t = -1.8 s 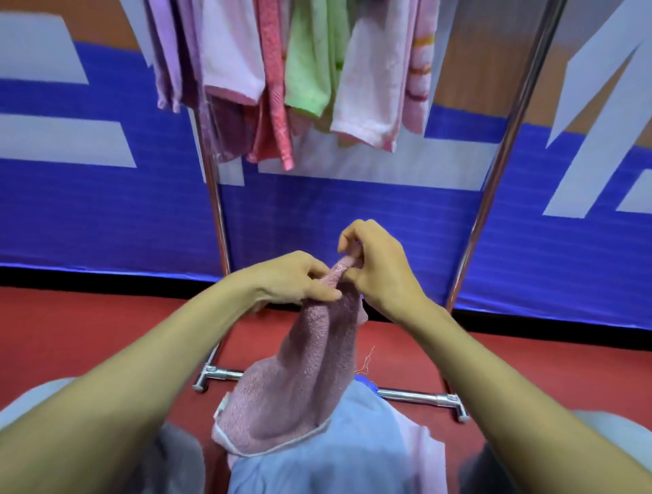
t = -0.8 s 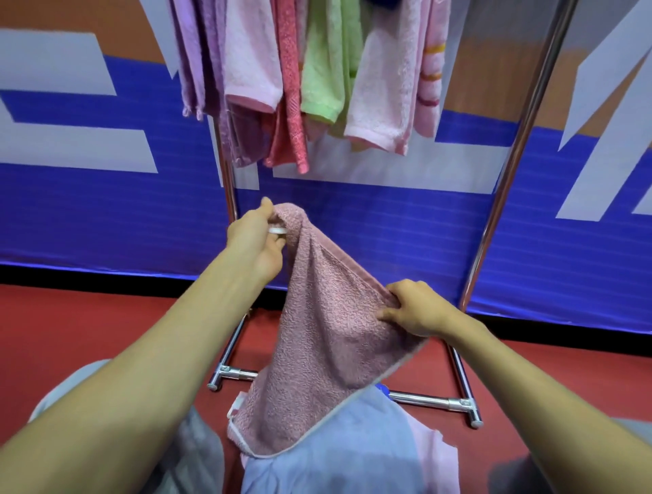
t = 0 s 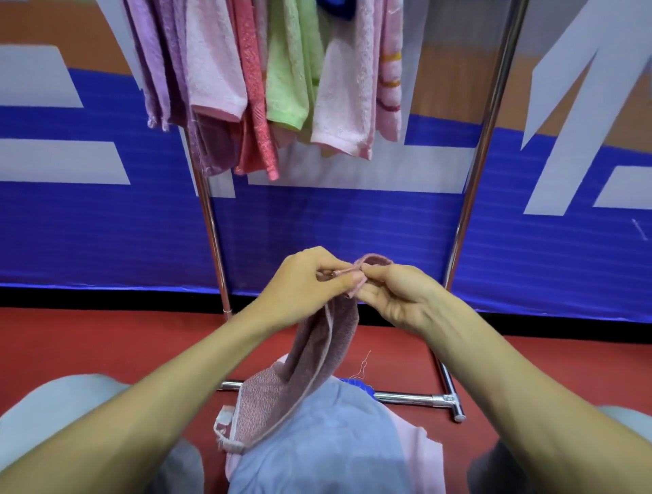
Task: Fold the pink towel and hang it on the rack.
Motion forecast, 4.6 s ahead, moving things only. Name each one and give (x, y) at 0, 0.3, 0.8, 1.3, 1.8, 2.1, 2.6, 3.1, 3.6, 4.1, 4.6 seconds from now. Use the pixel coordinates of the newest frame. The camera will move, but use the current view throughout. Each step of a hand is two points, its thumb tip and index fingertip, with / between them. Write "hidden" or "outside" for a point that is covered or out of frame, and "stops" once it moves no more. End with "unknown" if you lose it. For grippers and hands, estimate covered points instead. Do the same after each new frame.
dusty pink patterned towel with white edging: (311, 356) (315, 356) (290, 341) (290, 335) (303, 283) (348, 194) (366, 168) (350, 185) (360, 182) (359, 182) (357, 173)
left hand: (364, 278)/(364, 272) (341, 263)/(347, 260) (297, 235)/(317, 240) (276, 242)/(289, 238) (261, 74)/(270, 71) outside outside outside outside outside outside
right hand: (359, 269)/(349, 266) (357, 259)/(347, 263) (340, 290)/(344, 260) (342, 267)/(355, 265) (386, 82)/(387, 88) outside outside outside outside outside outside

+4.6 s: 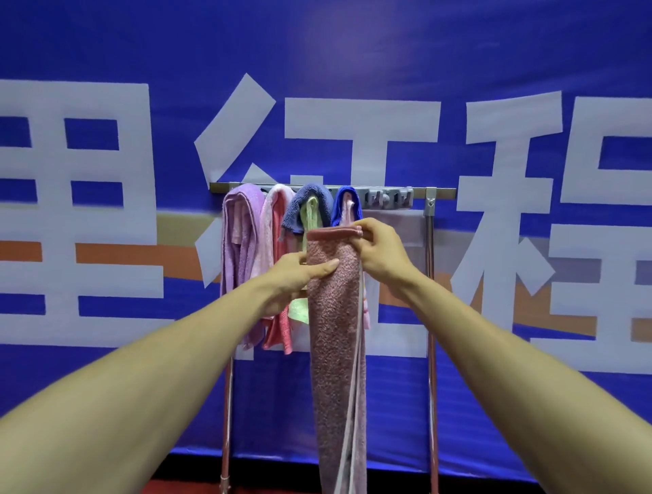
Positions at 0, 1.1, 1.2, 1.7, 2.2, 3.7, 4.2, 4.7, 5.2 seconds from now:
dusty pink patterned towel with white edging: (336, 372) (365, 385) (366, 382) (334, 367) (354, 352) (348, 286) (380, 244) (379, 268) (369, 289)
left hand: (341, 265)/(336, 265) (297, 261)/(314, 277) (305, 278)/(320, 293) (332, 307)/(330, 294) (351, 381)/(350, 368) (382, 225)/(394, 221) (388, 214)/(387, 226) (368, 177)/(359, 177) (363, 210)/(363, 205)
right hand: (349, 236)/(344, 231) (348, 269)/(340, 273) (350, 260)/(342, 264) (340, 284)/(340, 263) (358, 265)/(354, 258) (388, 225)/(371, 224) (405, 193)/(393, 200) (390, 171)/(392, 178) (380, 214)/(384, 216)

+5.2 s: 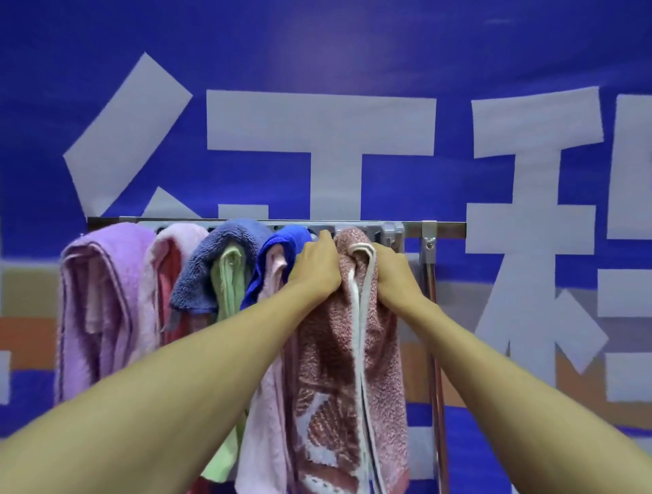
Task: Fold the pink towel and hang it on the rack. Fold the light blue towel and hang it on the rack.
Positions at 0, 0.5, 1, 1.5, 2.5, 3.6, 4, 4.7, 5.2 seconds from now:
left hand: (326, 260)/(326, 252) (329, 312)/(333, 286) (292, 483)/(312, 469) outside outside outside outside outside outside
right hand: (354, 265)/(360, 267) (354, 301)/(357, 308) (369, 441)/(371, 440) outside outside outside outside outside outside

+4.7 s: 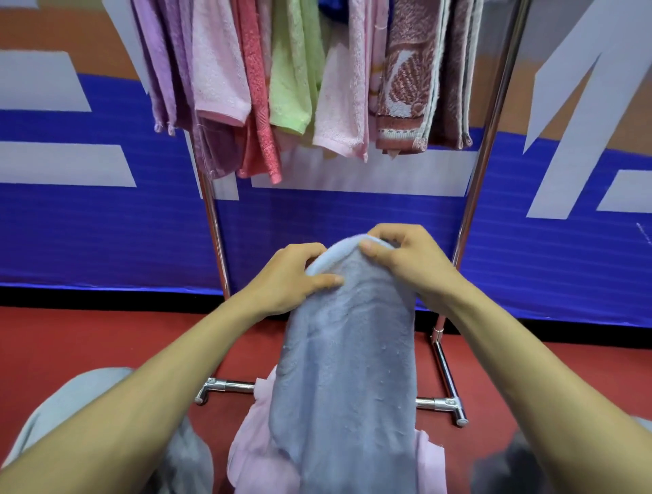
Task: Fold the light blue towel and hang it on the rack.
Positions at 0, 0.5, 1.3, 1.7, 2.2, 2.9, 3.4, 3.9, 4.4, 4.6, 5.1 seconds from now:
light blue towel: (351, 377) (376, 338) (336, 392) (332, 415) (332, 414) (357, 394) (342, 396) (345, 368) hidden hidden hidden
left hand: (345, 279)/(331, 274) (338, 278)/(317, 301) (304, 270)/(315, 282) (320, 285)/(323, 295) (314, 293)/(322, 290) (328, 289)/(311, 284) (310, 307)/(294, 291) (291, 229)/(289, 238) outside outside unknown
right hand: (359, 243)/(361, 257) (433, 207)/(421, 209) (358, 253)/(357, 259) (333, 289)/(333, 291) (337, 319)/(326, 305) (381, 268)/(364, 268) (381, 270)/(380, 275) (390, 217)/(387, 216) outside outside unknown

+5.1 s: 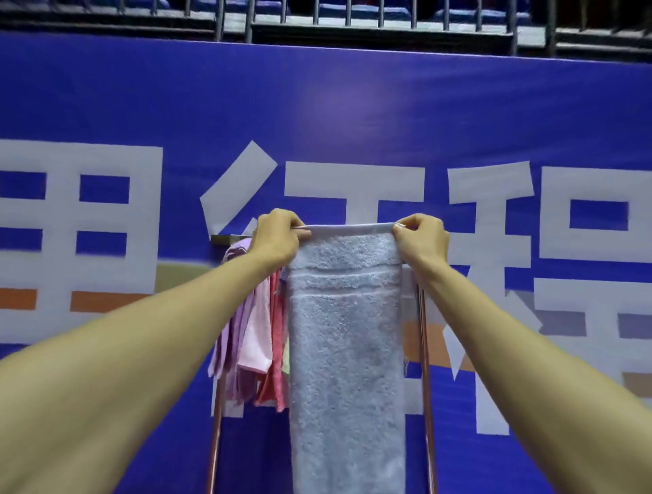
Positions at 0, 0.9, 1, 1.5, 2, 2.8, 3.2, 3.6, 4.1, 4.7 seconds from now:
light blue towel: (346, 367) (335, 402) (334, 409) (341, 433) (359, 430) (346, 421) (348, 436) (364, 444) (333, 422) (346, 365)
left hand: (304, 229)/(305, 233) (332, 290)/(333, 293) (340, 292)/(337, 295) (335, 305)/(351, 311) (345, 330)/(343, 322) (339, 274)/(345, 280) (299, 285)/(299, 287) (285, 314)/(280, 321) (336, 364)/(337, 376) (356, 284)/(353, 307)
right hand: (400, 225)/(391, 227) (343, 287)/(339, 287) (337, 290)/(337, 291) (339, 302)/(347, 308) (363, 306)/(357, 304) (364, 289)/(357, 309) (343, 411)/(336, 407) (359, 398)/(358, 398) (343, 340)/(351, 306) (359, 351)/(374, 363)

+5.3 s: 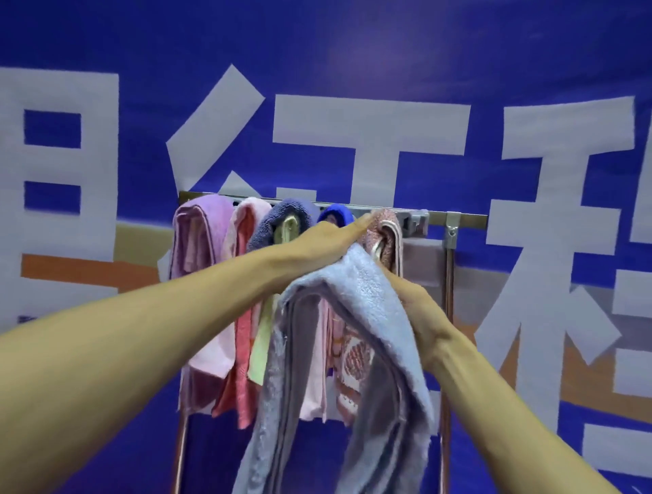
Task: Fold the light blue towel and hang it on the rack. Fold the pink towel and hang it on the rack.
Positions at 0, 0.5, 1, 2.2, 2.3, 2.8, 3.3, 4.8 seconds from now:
light blue towel: (351, 300) (404, 256) (394, 203) (352, 323) (346, 328) (351, 317) (351, 317) hidden
left hand: (373, 211)/(361, 248) (389, 247)/(401, 258) (377, 184)/(367, 195) (359, 282)/(351, 286) (356, 288)/(355, 297) (314, 432)/(322, 414) outside outside
right hand: (362, 260)/(334, 274) (423, 201)/(413, 230) (408, 182)/(419, 199) (395, 277)/(392, 291) (395, 286)/(386, 293) (367, 435)/(382, 460) outside outside

